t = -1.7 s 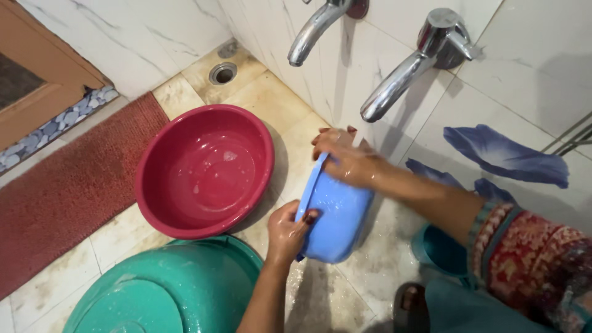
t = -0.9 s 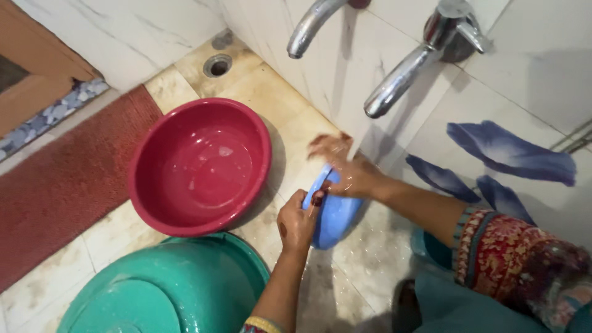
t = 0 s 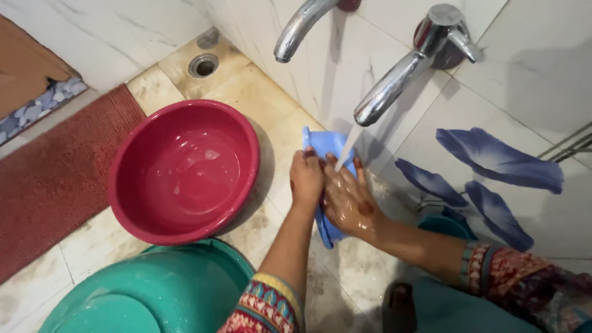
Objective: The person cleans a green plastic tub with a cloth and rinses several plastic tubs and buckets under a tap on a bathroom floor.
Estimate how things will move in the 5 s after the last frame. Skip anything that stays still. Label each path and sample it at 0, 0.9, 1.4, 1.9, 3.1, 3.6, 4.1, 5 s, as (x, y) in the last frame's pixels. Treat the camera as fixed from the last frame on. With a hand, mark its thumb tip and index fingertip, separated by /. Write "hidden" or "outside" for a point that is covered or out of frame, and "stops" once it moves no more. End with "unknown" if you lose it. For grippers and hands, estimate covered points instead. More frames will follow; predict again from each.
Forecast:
small blue plastic basin: (331, 185) (326, 200) (323, 200) (303, 180) (314, 191) (327, 172) (325, 178) (342, 184)
left hand: (315, 154)/(318, 157) (334, 146)/(335, 157) (334, 153)/(332, 160) (321, 160)/(321, 161) (246, 208)/(261, 197) (314, 205)/(306, 182) (356, 164)/(340, 138) (277, 196)/(274, 194)
right hand: (330, 189)/(325, 156) (354, 180)/(349, 165) (346, 191)/(342, 165) (338, 198)/(328, 178) (373, 141)/(363, 147) (371, 132)/(357, 142) (370, 153)/(356, 164) (397, 178)/(399, 191)

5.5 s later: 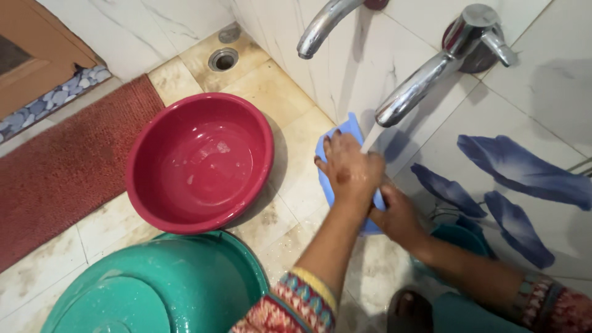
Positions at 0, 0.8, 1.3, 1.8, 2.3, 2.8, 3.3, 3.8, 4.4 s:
small blue plastic basin: (352, 176) (352, 196) (364, 210) (350, 202) (358, 205) (357, 200) (354, 194) (335, 187) (335, 171)
large green plastic tub: (155, 291) (155, 291) (155, 291) (155, 291) outside outside outside (19, 309) (19, 309)
left hand: (372, 160)/(349, 141) (345, 201)/(331, 159) (329, 221)/(310, 194) (282, 294)/(266, 290) outside outside outside (187, 290)/(195, 275) (302, 217)/(292, 193)
right hand: (366, 205)/(363, 192) (340, 159)/(328, 145) (323, 166)/(318, 161) (373, 161)/(366, 144) (397, 178)/(399, 169) (393, 176)/(394, 168) (394, 187)/(399, 187) (387, 198)/(385, 194) (356, 158)/(362, 156)

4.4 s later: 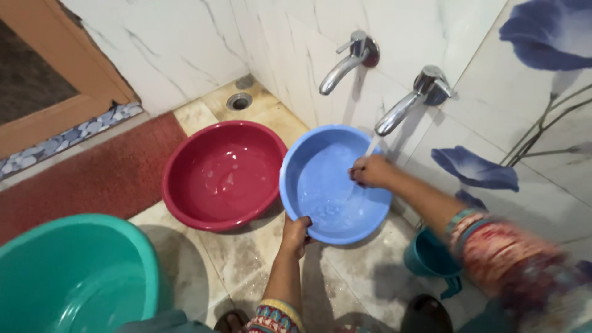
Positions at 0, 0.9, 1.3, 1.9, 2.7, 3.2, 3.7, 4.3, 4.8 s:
small blue plastic basin: (337, 185) (329, 191) (323, 188) (327, 183) (327, 185) (332, 191) (327, 206) (334, 210) (338, 202)
left hand: (309, 221)/(300, 204) (302, 227)/(284, 204) (294, 221)/(282, 207) (295, 223)/(274, 201) (292, 220)/(279, 195) (292, 218)/(274, 196) (282, 232)/(277, 213) (290, 227)/(289, 218) (295, 221)/(295, 215)
right hand: (354, 174)/(358, 175) (338, 167)/(335, 163) (306, 233)/(300, 225) (321, 241)/(308, 228) (339, 240)/(329, 217) (351, 228)/(337, 218) (362, 229)/(346, 225) (381, 241)/(373, 241) (390, 229)/(379, 229)

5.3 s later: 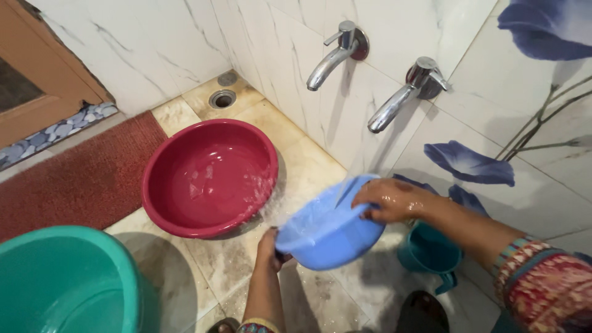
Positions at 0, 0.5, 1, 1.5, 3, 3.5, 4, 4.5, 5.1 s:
small blue plastic basin: (330, 224) (343, 181) (351, 183) (355, 201) (331, 187) (348, 195) (343, 189) (345, 190) (347, 203)
left hand: (282, 233)/(285, 230) (361, 191)/(360, 164) (366, 164)/(353, 145) (304, 170)/(311, 179) (276, 183)/(294, 182) (368, 172)/(360, 155) (285, 174)/(292, 177) (350, 180)/(332, 161) (302, 176)/(291, 178)
right hand: (367, 219)/(358, 212) (381, 150)/(372, 164) (376, 161)/(373, 174) (387, 182)/(385, 186) (378, 182)/(376, 183) (372, 166)/(368, 183) (397, 163)/(384, 172) (400, 165)/(387, 171) (398, 169)/(386, 178)

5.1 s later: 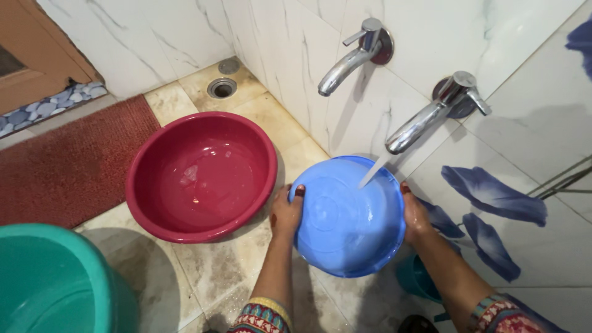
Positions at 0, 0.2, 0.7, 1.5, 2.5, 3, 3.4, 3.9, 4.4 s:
small blue plastic basin: (348, 216) (346, 217) (348, 222) (332, 215) (298, 198) (295, 191) (289, 193) (295, 194) (296, 193)
left hand: (301, 185)/(288, 184) (345, 196)/(336, 172) (303, 175)/(304, 174) (284, 223)/(295, 222) (241, 224)/(262, 216) (242, 218)/(257, 208) (234, 215)/(252, 207) (240, 208)/(262, 204) (238, 208)/(258, 203)
right hand: (406, 184)/(390, 191) (405, 185)/(390, 192) (394, 187)/(383, 199) (396, 202)/(385, 207) (360, 195)/(346, 193) (351, 189)/(338, 188) (351, 182)/(341, 179) (356, 177)/(343, 177) (359, 177)/(344, 176)

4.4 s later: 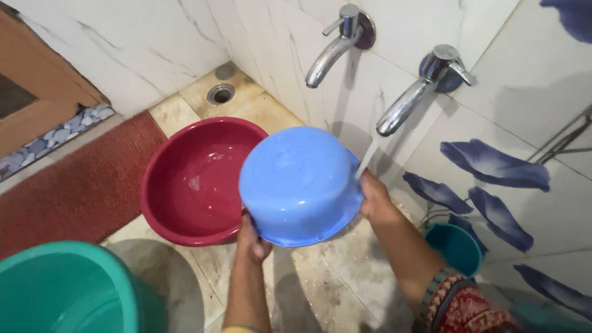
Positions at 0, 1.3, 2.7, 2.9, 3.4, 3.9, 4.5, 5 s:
small blue plastic basin: (302, 187) (353, 179) (330, 160) (329, 158) (329, 211) (327, 208) stops
left hand: (247, 208)/(266, 200) (377, 183)/(357, 154) (288, 188)/(283, 192) (312, 186)/(290, 183) (291, 231)/(278, 212) (288, 245)/(264, 211) (282, 245)/(264, 217) (285, 243)/(266, 212)
right hand: (363, 164)/(348, 165) (414, 162)/(397, 168) (342, 150)/(345, 149) (319, 199)/(318, 171) (357, 250)/(337, 243) (350, 261)/(336, 243) (351, 240)/(345, 230) (342, 249)/(331, 238)

